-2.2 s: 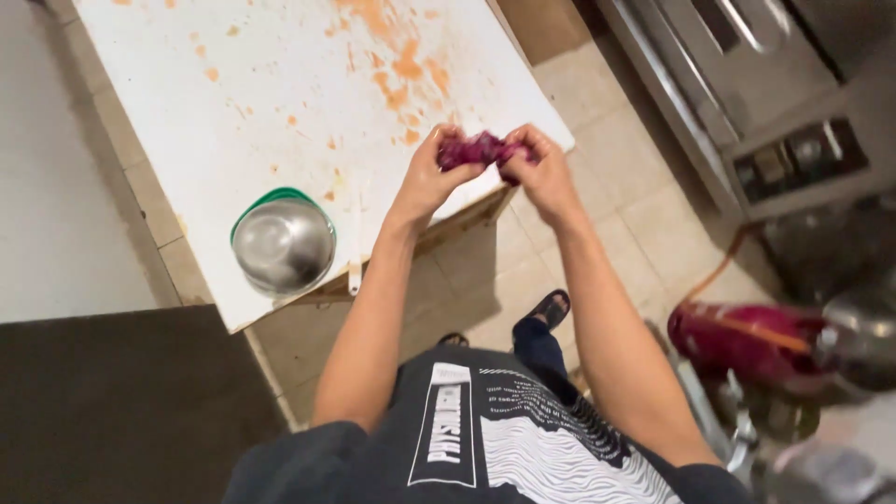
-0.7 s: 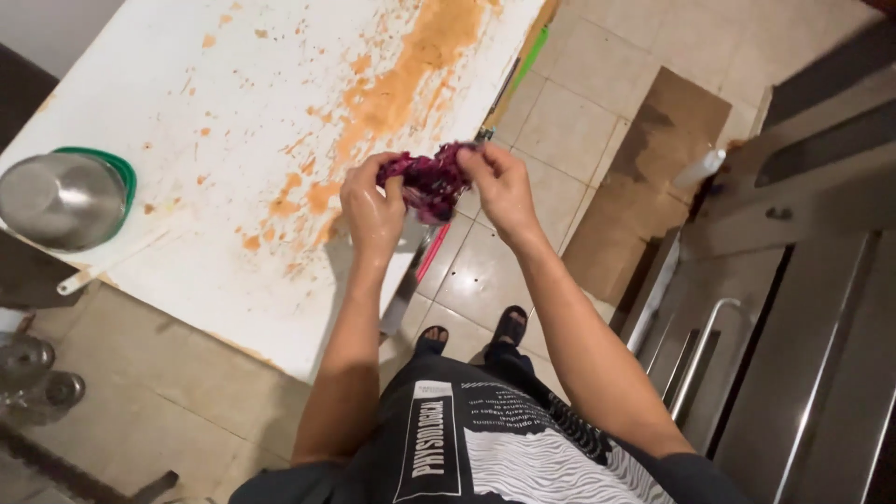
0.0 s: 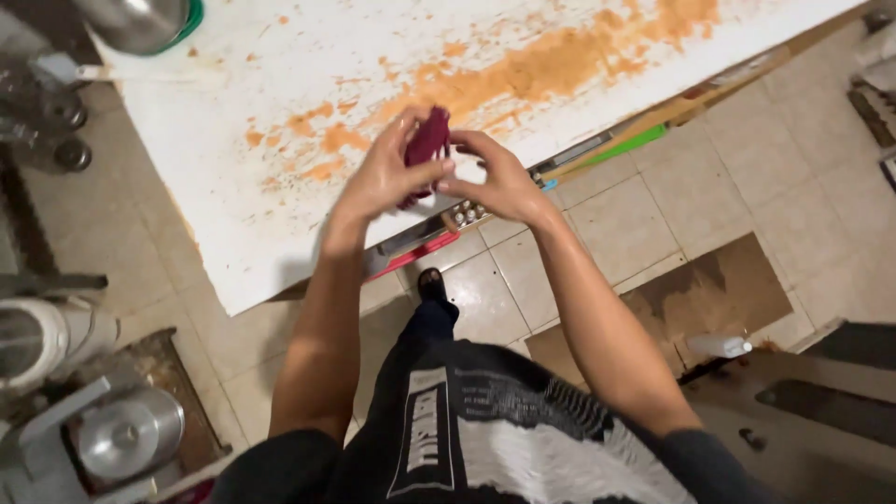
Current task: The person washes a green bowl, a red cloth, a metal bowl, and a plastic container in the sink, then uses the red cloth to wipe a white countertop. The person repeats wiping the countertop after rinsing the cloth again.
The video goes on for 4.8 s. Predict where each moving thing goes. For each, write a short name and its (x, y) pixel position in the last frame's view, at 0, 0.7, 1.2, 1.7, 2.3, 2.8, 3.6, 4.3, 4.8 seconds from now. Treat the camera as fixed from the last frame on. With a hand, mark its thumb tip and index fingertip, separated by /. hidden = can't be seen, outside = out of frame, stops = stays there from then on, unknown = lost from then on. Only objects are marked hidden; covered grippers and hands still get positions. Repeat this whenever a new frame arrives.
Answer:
red cloth: (427, 147) (443, 85) (453, 119) (544, 59) (466, 82) (197, 223) (300, 128) (373, 134) (278, 127)
white plastic spatula: (144, 74) (144, 74) (144, 74) (144, 74) hidden hidden hidden (157, 89) (260, 129)
left hand: (458, 180)/(438, 138) (440, 132)/(407, 70) (391, 156)/(386, 132) (531, 128)/(533, 112) (218, 272)/(220, 288) (220, 285)/(222, 278) (201, 276)/(207, 269) (177, 97)/(173, 78) (274, 151)/(271, 152)
right hand: (441, 185)/(451, 138) outside (422, 176)/(404, 148) (528, 63)/(521, 45) (457, 81)/(465, 45) (209, 240)/(174, 209) (294, 146)/(300, 136) (374, 146)/(360, 111) (283, 117)/(274, 91)

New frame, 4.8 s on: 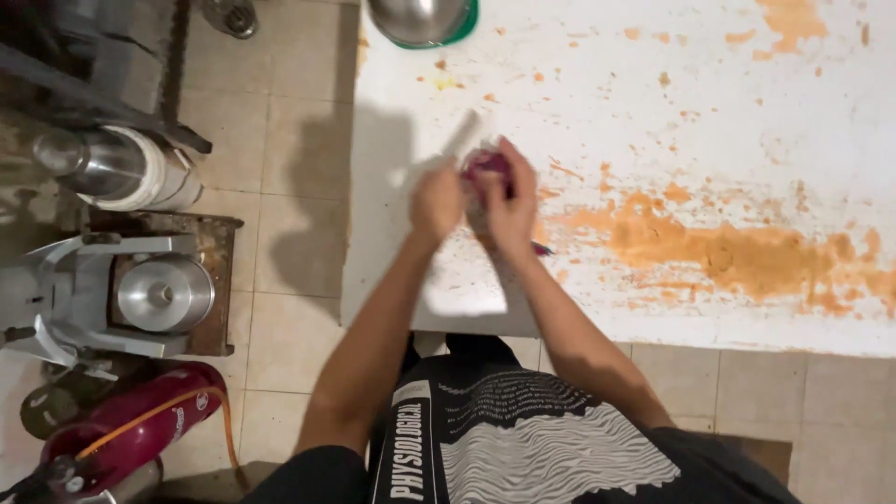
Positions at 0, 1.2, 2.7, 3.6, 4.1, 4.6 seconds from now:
red cloth: (487, 174) (468, 128) (388, 141) (358, 242) (641, 278) (658, 263)
white plastic spatula: (456, 146) (288, 182) (336, 122) (377, 123) stops
left hand: (455, 171)/(450, 167) (285, 193)/(305, 213) (345, 165)/(332, 139) (455, 185)/(454, 155) (620, 310)/(629, 268) (653, 304)/(665, 262)
right hand: (497, 167)/(506, 141) (438, 120)/(483, 96) (367, 160)/(365, 128) (351, 272)/(360, 243) (607, 286)/(631, 259) unknown

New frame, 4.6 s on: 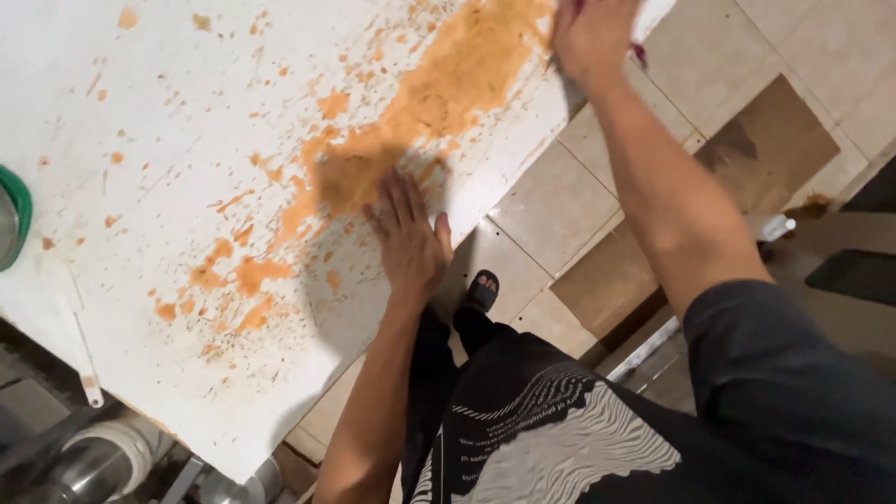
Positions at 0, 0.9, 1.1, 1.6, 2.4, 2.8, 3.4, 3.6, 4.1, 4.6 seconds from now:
red cloth: (402, 186) (406, 131) (332, 259) (108, 63) outside (20, 23) (151, 186) (278, 124) outside (145, 76)
left hand: (445, 215)/(408, 177) (294, 249)/(245, 232) (265, 251)/(239, 230) (257, 232)/(201, 232) (243, 223)/(191, 225) (240, 222)/(187, 226) (243, 224)/(195, 231) (254, 236)/(203, 237) (251, 228)/(191, 226) (239, 226)/(177, 225)

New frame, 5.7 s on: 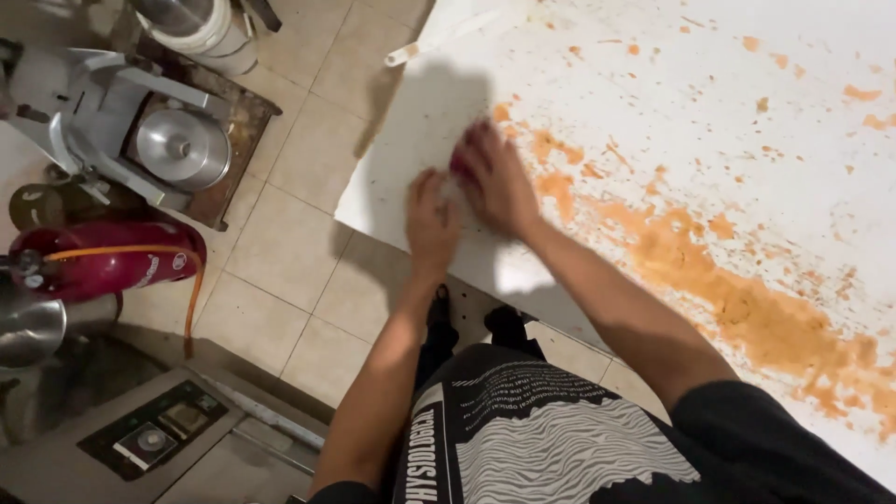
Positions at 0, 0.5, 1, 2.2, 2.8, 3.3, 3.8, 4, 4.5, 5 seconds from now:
red cloth: (472, 157) (513, 243) (515, 182) (547, 256) (559, 251) outside (644, 287) (775, 332) (647, 266) outside
white plastic spatula: (441, 38) (448, 37) (593, 9) hidden (606, 2) (606, 2) (606, 2) (606, 2) hidden hidden
left hand: (451, 199)/(445, 168) (445, 69)/(445, 56) (579, 41)/(563, 7) (414, 163)/(389, 130) (548, 234)/(551, 194) (615, 298)/(624, 259) (623, 286)/(628, 244) (618, 294)/(626, 252) (614, 268)/(614, 231) (744, 405)/(772, 369)
right hand: (461, 180)/(461, 141) (500, 268)/(495, 233) (498, 199)/(506, 163) (525, 280)/(530, 244) (544, 265)/(564, 235) outside (631, 301)/(653, 273) (748, 331)/(764, 308) (629, 286)/(646, 255) (888, 439)/outside

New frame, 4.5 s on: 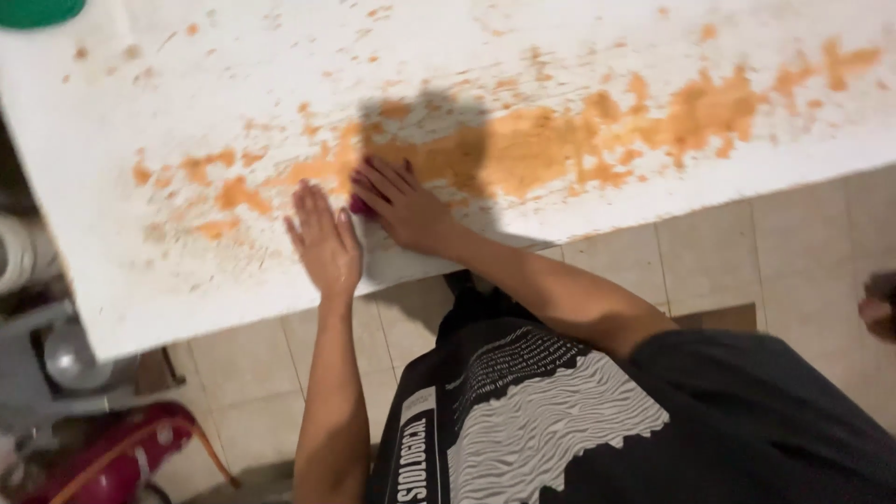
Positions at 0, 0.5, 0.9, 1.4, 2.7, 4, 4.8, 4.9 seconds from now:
red cloth: (371, 189) (726, 158) (785, 137) outside (775, 122) outside outside (504, 62)
left hand: (344, 214)/(316, 186) (556, 228)/(551, 182) (678, 177)/(690, 125) (745, 105)/(738, 50) (595, 160)/(586, 123) (526, 187)/(491, 166) stops
right hand: (379, 214)/(355, 183) (702, 155)/(742, 140) (748, 137)/(808, 119) outside (763, 146)/(754, 111) outside outside (499, 84)/(502, 14)

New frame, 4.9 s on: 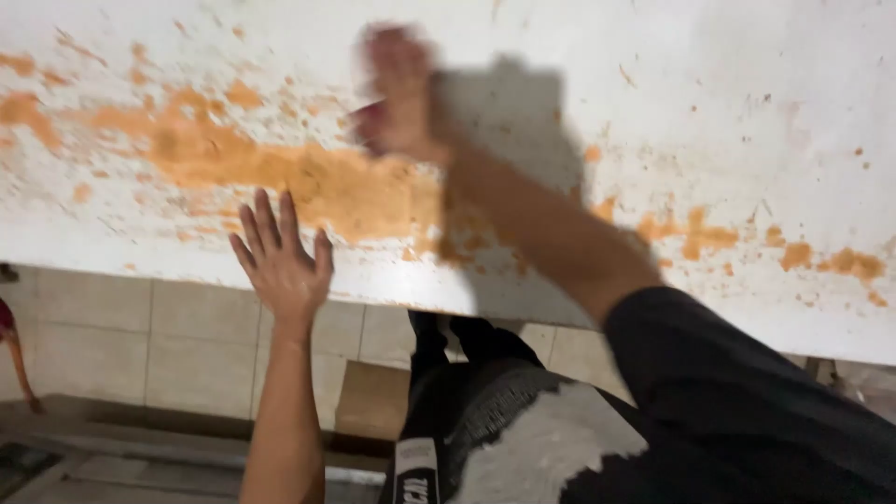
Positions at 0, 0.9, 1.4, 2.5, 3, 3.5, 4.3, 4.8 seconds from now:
red cloth: (381, 98) (481, 58) (566, 166) (614, 256) (266, 254) (573, 258) (213, 261) (85, 116)
left hand: (321, 231)/(284, 195) (309, 234)/(272, 196) (158, 210)/(116, 175) (122, 202)/(93, 172) (116, 200)/(88, 169) (122, 200)/(84, 169) outside outside
right hand: (374, 117)/(387, 49) (457, 91)/(477, 40) (542, 166)/(561, 136) (579, 261)/(604, 243) (265, 291)/(238, 258) (523, 270)/(561, 247) (203, 287)/(203, 242) (86, 162)/(43, 94)

